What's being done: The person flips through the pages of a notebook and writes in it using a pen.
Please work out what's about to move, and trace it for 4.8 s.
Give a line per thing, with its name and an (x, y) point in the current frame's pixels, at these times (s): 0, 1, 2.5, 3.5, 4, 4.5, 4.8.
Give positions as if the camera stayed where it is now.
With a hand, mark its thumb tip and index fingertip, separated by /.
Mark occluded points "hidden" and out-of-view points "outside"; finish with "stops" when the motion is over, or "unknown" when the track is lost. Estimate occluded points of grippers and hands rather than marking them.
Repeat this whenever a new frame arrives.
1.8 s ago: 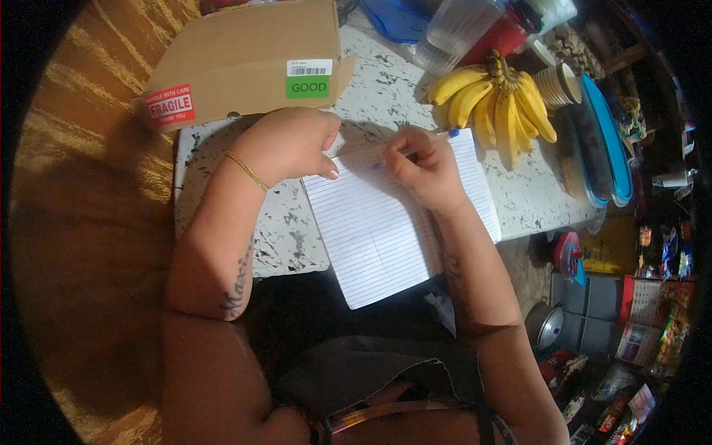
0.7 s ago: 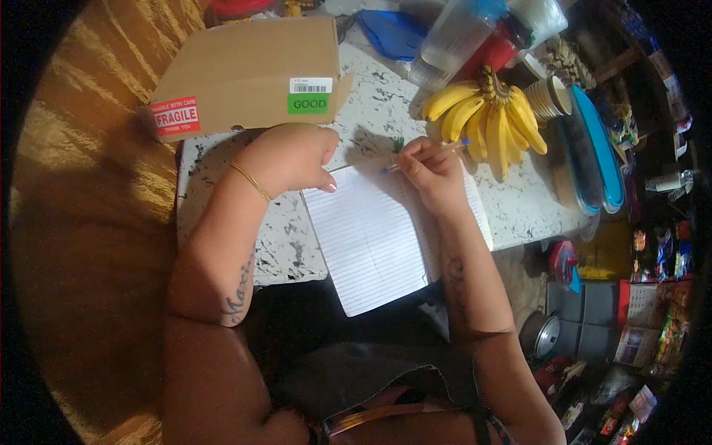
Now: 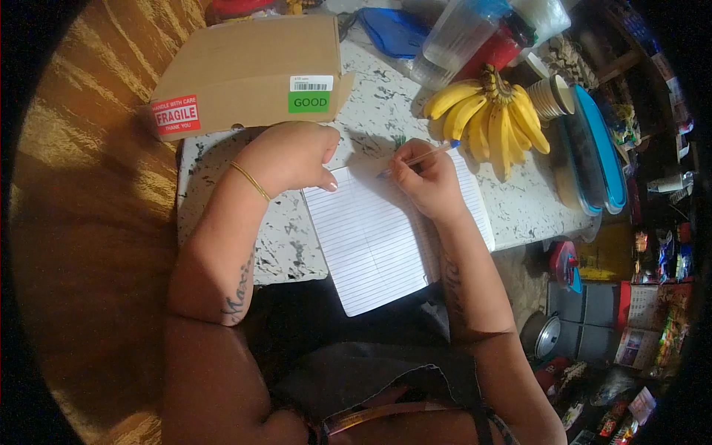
clear ballpoint pen with blue ends: (418, 159) (448, 148) (415, 174) (402, 180) (426, 186) (450, 193) (466, 209)
right hand: (391, 167)/(396, 167) (434, 136)/(429, 135) (381, 183)/(385, 183) (368, 184)/(375, 189) unknown

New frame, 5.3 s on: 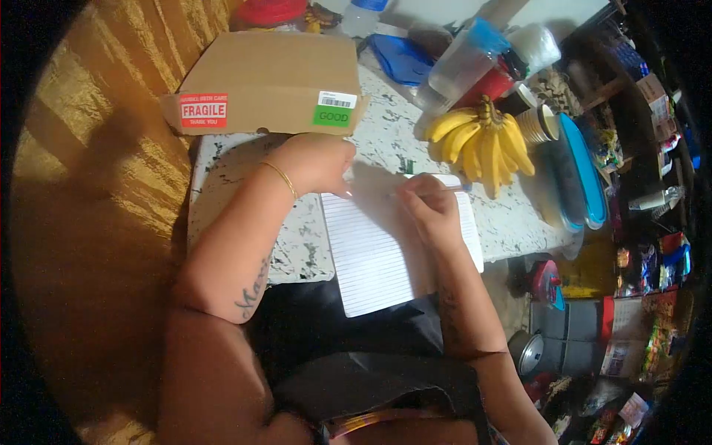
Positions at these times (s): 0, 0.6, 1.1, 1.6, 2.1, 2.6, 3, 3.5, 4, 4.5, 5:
clear ballpoint pen with blue ends: (431, 191) (418, 197) (419, 196) (422, 195) (424, 196) (426, 194) (426, 195) (452, 175) (452, 175) (450, 167) (453, 165)
right hand: (399, 194)/(400, 190) (392, 198)/(392, 197) (393, 199)/(393, 196) (395, 198)/(396, 194) (397, 200)/(397, 197) (400, 196)/(400, 193) (401, 194)/(401, 192) (464, 168)/(457, 166) (438, 164)/(433, 164) (438, 157)/(431, 156) (438, 158)/(435, 155)

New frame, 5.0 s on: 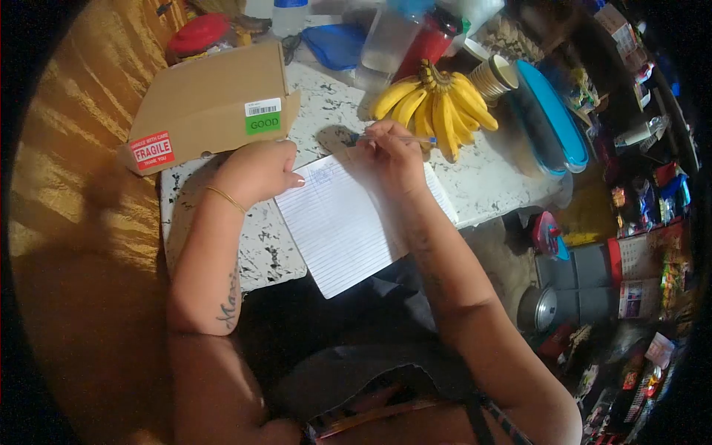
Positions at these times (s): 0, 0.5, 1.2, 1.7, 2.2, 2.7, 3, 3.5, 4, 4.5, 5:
clear ballpoint pen with blue ends: (394, 138) (394, 137) (373, 161) (365, 166) (360, 167) (362, 166) (362, 165) (365, 163) (366, 163) (366, 164) (378, 160)
right hand: (377, 135)/(374, 133) (376, 133)/(373, 131) (339, 167)/(342, 168) (336, 176)/(339, 177) (330, 177)/(335, 176) (333, 176)/(339, 176) (334, 174)/(340, 175) (334, 171)/(340, 173) (336, 170)/(341, 171) (337, 171)/(341, 173) (349, 163)/(353, 166)

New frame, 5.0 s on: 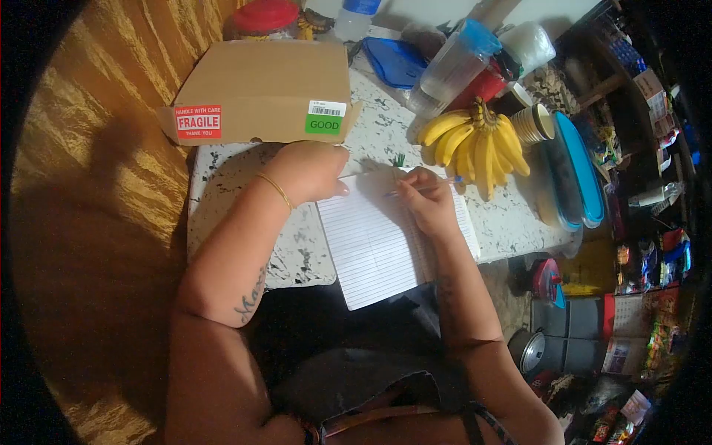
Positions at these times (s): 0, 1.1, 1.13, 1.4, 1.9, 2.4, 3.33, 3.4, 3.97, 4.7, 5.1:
clear ballpoint pen with blue ends: (425, 187) (424, 187) (424, 187) (425, 187) (426, 188) (428, 187) (439, 169) (438, 171) (440, 183) (420, 204) (416, 204)
right hand: (398, 184)/(400, 187) (395, 187)/(399, 190) (395, 187)/(399, 190) (394, 186)/(400, 190) (397, 186)/(401, 189) (400, 184)/(404, 188) (457, 162)/(442, 157) (456, 162)/(442, 158) (422, 179)/(425, 181) (389, 197)/(391, 202) (389, 200)/(390, 195)

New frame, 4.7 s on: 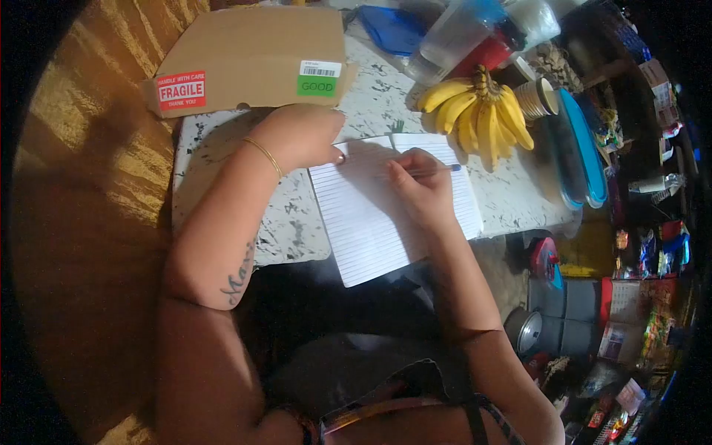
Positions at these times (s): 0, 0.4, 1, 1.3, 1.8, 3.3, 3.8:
clear ballpoint pen with blue ends: (423, 171) (417, 171) (412, 176) (410, 177) (412, 176) (431, 169) (419, 189)
right hand: (389, 163)/(391, 169) (388, 167)/(389, 162) (382, 179)/(385, 177) (380, 181)/(385, 177) (380, 179)/(384, 177) (403, 167)/(403, 164) (391, 193)/(390, 186)

